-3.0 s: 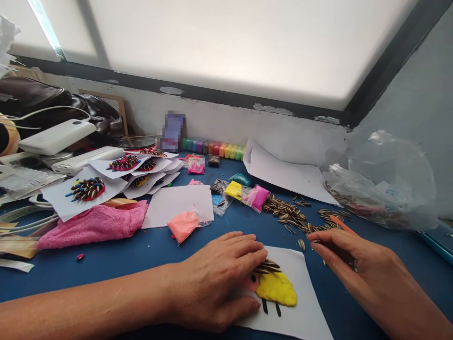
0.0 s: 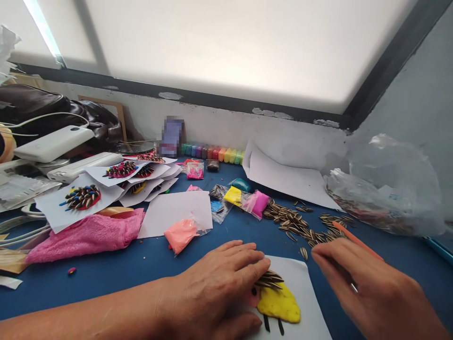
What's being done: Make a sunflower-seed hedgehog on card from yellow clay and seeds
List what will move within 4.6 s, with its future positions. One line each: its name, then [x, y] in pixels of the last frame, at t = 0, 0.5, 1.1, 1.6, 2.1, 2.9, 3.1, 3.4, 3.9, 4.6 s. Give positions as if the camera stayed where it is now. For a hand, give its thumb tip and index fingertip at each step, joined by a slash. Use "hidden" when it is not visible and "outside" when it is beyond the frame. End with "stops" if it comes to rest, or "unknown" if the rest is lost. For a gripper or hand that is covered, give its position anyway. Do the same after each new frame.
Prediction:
striped sunflower seed: [304, 253] [304, 253] [304, 253] hidden hidden [304, 265] [291, 284] [279, 291] [277, 294] [271, 292]
left hand: [254, 330]/[276, 271] [254, 295]/[276, 279] [255, 288]/[274, 286] [249, 284]/[280, 278] [250, 287]/[282, 274] [255, 321]/[275, 270] [255, 320]/[273, 272] [259, 311]/[272, 279] [244, 302]/[260, 290] [244, 304]/[257, 294]
right hand: [317, 261]/[312, 260] [322, 249]/[316, 255] [312, 252]/[302, 257] [308, 254]/[303, 260] [320, 259]/[299, 258] [314, 267]/[302, 274] [300, 283]/[293, 293] [296, 296]/[286, 305] [288, 299]/[288, 314] [279, 296]/[278, 306]

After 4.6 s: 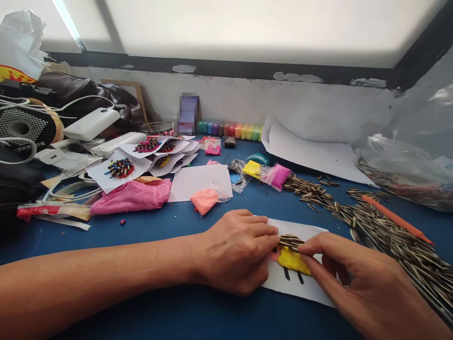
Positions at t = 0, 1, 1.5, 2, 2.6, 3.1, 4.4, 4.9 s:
left hand: [267, 258]/[279, 252] [268, 257]/[282, 244] [274, 256]/[280, 248] [280, 260]/[281, 249] [271, 257]/[284, 250] [267, 237]/[293, 235] [280, 283]/[300, 232] [280, 281]/[310, 236]
right hand: [304, 251]/[302, 261] [301, 247]/[298, 259] [301, 244]/[295, 255] [321, 239]/[317, 248] [305, 260]/[283, 243] [370, 225]/[355, 233] [362, 231]/[373, 252] [328, 247]/[322, 258]

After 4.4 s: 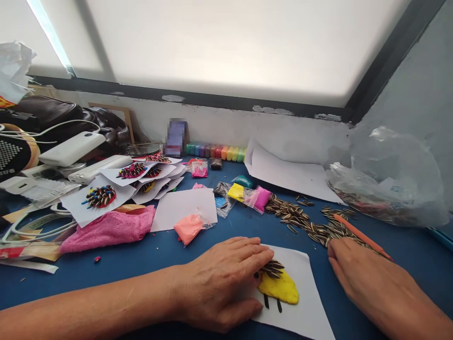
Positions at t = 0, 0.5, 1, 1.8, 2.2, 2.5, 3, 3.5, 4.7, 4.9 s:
striped sunflower seed: hidden [297, 274] [294, 271] [291, 273] [289, 272] [287, 272] [284, 270] [283, 270] hidden hidden
right hand: [331, 251]/[342, 271] [302, 271]/[298, 283] [302, 269]/[301, 280] [300, 275]/[299, 287] [296, 273]/[295, 286] [296, 272]/[294, 285] [294, 268]/[291, 283] [295, 273]/[291, 288] [306, 230]/[301, 234] [293, 227]/[291, 230]

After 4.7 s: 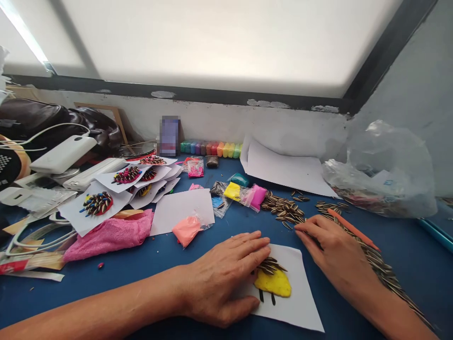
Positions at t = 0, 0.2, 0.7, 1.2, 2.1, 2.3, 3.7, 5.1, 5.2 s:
striped sunflower seed: [287, 225] [285, 224] [298, 236] [289, 268] [278, 267] [277, 267] [280, 270] hidden hidden
striped sunflower seed: hidden hidden hidden hidden hidden hidden [317, 239] [287, 278] [283, 278]
left hand: [250, 308]/[272, 252] [252, 309]/[272, 253] [254, 308]/[275, 260] [253, 307]/[278, 263] [252, 307]/[278, 266] [252, 308]/[278, 265] [255, 308]/[267, 254] stops
right hand: [299, 227]/[295, 230] [287, 224]/[285, 226] [300, 236]/[300, 244] [295, 268]/[293, 278] [288, 269]/[283, 278] [287, 268]/[281, 278] [323, 237]/[317, 241] [294, 281]/[291, 292] [294, 280]/[287, 290]

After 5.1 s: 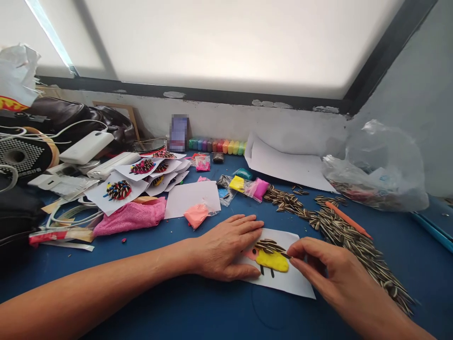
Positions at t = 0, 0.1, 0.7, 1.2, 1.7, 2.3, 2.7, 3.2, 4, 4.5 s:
striped sunflower seed: [285, 254] [282, 254] [279, 252] [278, 250] [276, 251] [279, 253] hidden hidden hidden hidden
right hand: [291, 255]/[289, 265] [291, 254]/[285, 264] [287, 252]/[284, 263] [287, 251]/[281, 261] [285, 253]/[278, 264] [314, 231]/[311, 236] [314, 221]/[306, 219] [305, 223]/[303, 230] [309, 232]/[303, 232] [302, 231]/[303, 232]

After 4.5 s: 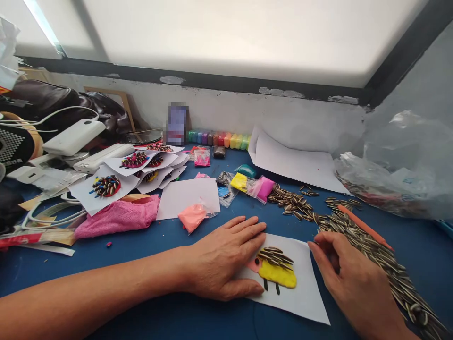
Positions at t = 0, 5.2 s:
left hand: [263, 297]/[269, 241] [256, 306]/[272, 250]
right hand: [314, 243]/[313, 243] [269, 281]/[265, 272]

